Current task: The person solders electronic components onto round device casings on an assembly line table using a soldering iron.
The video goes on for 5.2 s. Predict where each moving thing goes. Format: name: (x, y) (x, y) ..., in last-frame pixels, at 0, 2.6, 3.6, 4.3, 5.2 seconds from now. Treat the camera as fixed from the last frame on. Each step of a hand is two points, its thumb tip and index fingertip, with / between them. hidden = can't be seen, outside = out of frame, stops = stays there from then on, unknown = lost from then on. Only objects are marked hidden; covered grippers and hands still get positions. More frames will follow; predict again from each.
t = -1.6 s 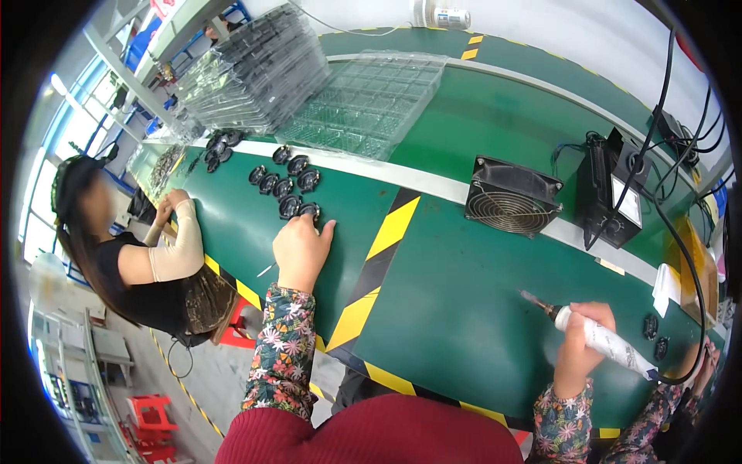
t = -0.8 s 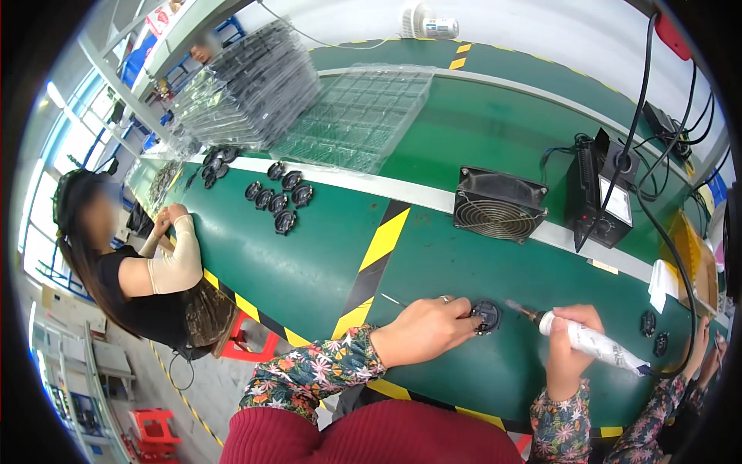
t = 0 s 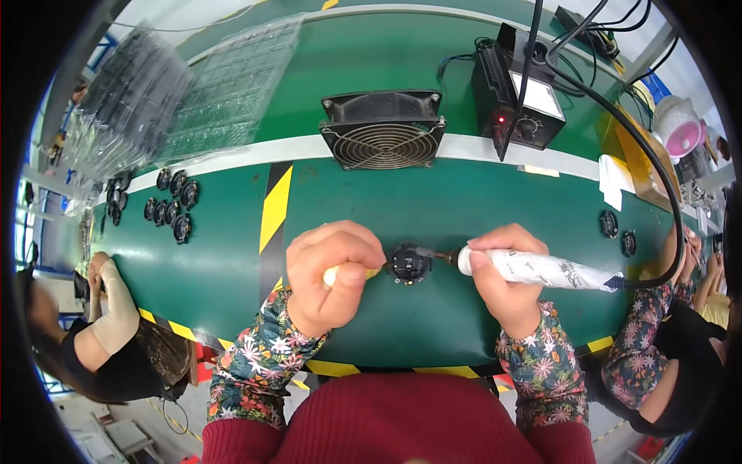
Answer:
yellow-handled pick tool: (351, 274) hidden hidden (367, 273) (368, 276)
right hand: (467, 252)/(475, 247) (448, 258)/(463, 257) (456, 253)/(469, 253) (457, 256)/(470, 256) (457, 259)/(470, 261)

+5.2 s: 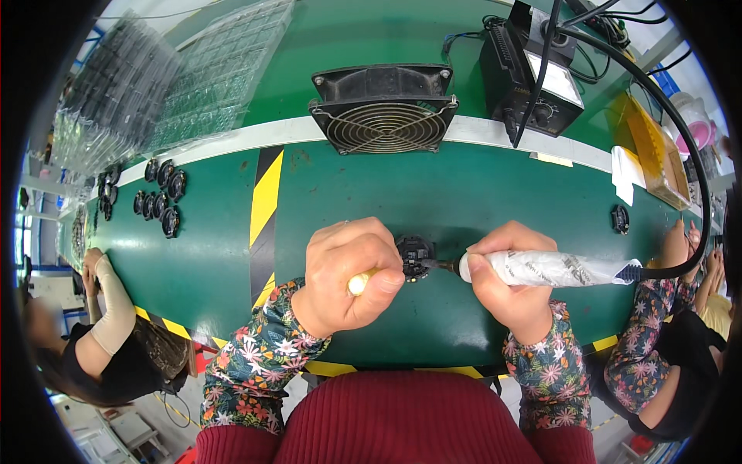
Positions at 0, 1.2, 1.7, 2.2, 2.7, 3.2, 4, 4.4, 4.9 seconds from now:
white-handled soldering iron: (533, 269) (526, 273) (556, 271) (577, 256) (567, 262) (556, 271) (537, 272) (529, 271) (526, 268)
yellow-handled pick tool: (366, 280) (365, 273) (302, 257) (298, 246) (165, 238) (302, 276) (367, 287) (369, 295) (364, 289)
round black device casing: (415, 256) (415, 256) (413, 256) (611, 225) stops
round black device casing: (176, 183) (176, 183) (176, 183) (176, 183) (191, 179) (408, 259) (413, 263) stops
left hand: (410, 271)/(387, 272) (406, 260)/(388, 266) (387, 280)/(395, 258) (375, 242)/(364, 240) (201, 177)/(192, 189) (391, 288)/(399, 265) (409, 293)/(390, 276) (415, 295)/(391, 284) (409, 283)/(388, 280)
right hand: (467, 258)/(481, 260) (458, 263)/(472, 262) (498, 248)/(505, 245) (550, 231)/(548, 224) (525, 237)/(527, 231) (493, 248)/(501, 243) (471, 256)/(482, 255) (461, 259)/(475, 258) (458, 257)/(472, 257)

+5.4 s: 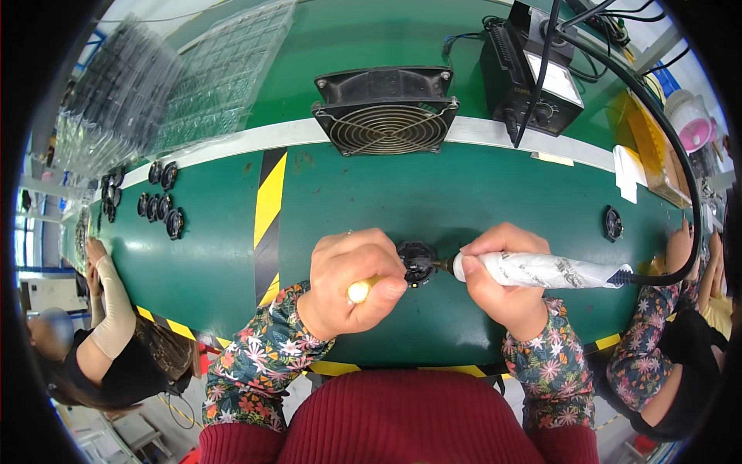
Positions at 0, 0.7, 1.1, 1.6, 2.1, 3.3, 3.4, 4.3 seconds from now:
yellow-handled pick tool: (368, 287) (367, 286) (368, 287) (369, 287) (369, 286) (367, 284) (367, 283) (360, 267)
left hand: (412, 281)/(391, 279) (412, 282)/(392, 277) (412, 280)/(391, 278) (413, 280)/(392, 278) (412, 281)/(392, 277) (405, 280)/(391, 274) (407, 280)/(393, 273) (402, 257)/(387, 262)

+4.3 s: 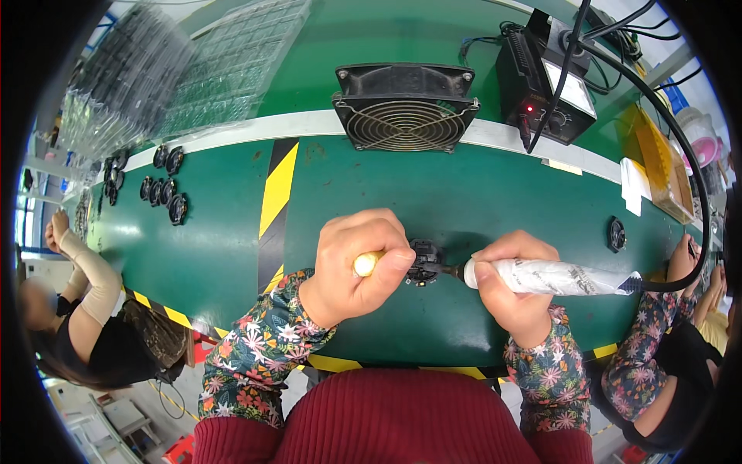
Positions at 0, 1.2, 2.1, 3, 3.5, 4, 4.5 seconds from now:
white-handled soldering iron: (537, 276) (557, 279) (567, 270) (562, 280) (548, 276) (540, 274) (534, 270)
yellow-handled pick tool: (371, 262) (297, 244) (185, 287) (309, 274) (368, 284) (378, 283) (381, 282)
round black device casing: (177, 209) (177, 209) (177, 209) (411, 257) (423, 260) stops
left hand: (415, 254)/(398, 258) (384, 267)/(394, 245) (222, 221)/(207, 213) (400, 287)/(404, 265) (396, 285)/(390, 268) (399, 308)/(398, 273) (410, 298)/(401, 272)
right hand: (473, 266)/(485, 265) (499, 258)/(508, 254) (530, 251)/(534, 234) (506, 253)/(512, 244) (485, 258)/(495, 260) (474, 260)/(491, 259) (470, 256)/(486, 255)

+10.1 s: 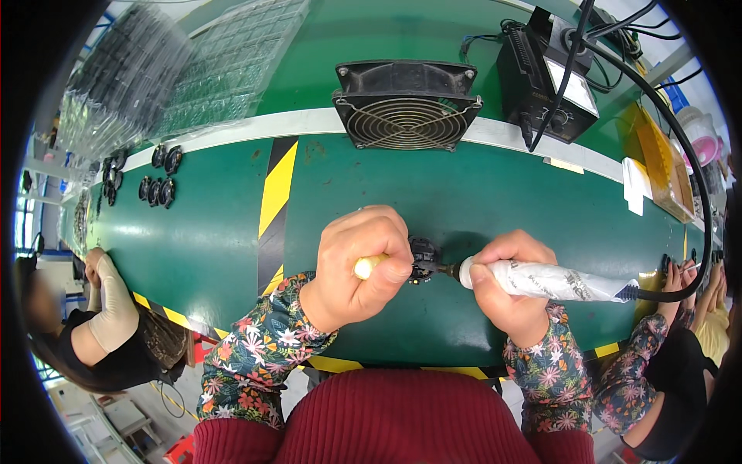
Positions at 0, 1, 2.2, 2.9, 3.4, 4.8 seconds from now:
white-handled soldering iron: (534, 278) (542, 288) (580, 277) (568, 281) (560, 280) (550, 293)
yellow-handled pick tool: (371, 266) (334, 273) (201, 230) (203, 248) (319, 284) (394, 298)
round black device casing: (174, 159) (174, 159) (174, 159) (240, 179) (429, 270) (439, 275)
left hand: (416, 264)/(395, 263) (382, 268)/(373, 247) (245, 179)/(241, 177) (251, 194)/(245, 195) (411, 299)/(419, 276) (440, 313)/(412, 288)
right hand: (466, 269)/(485, 265) (473, 269)/(490, 268) (532, 251)/(542, 242) (509, 255)/(522, 249) (498, 253)/(512, 253) (485, 276)/(504, 276)

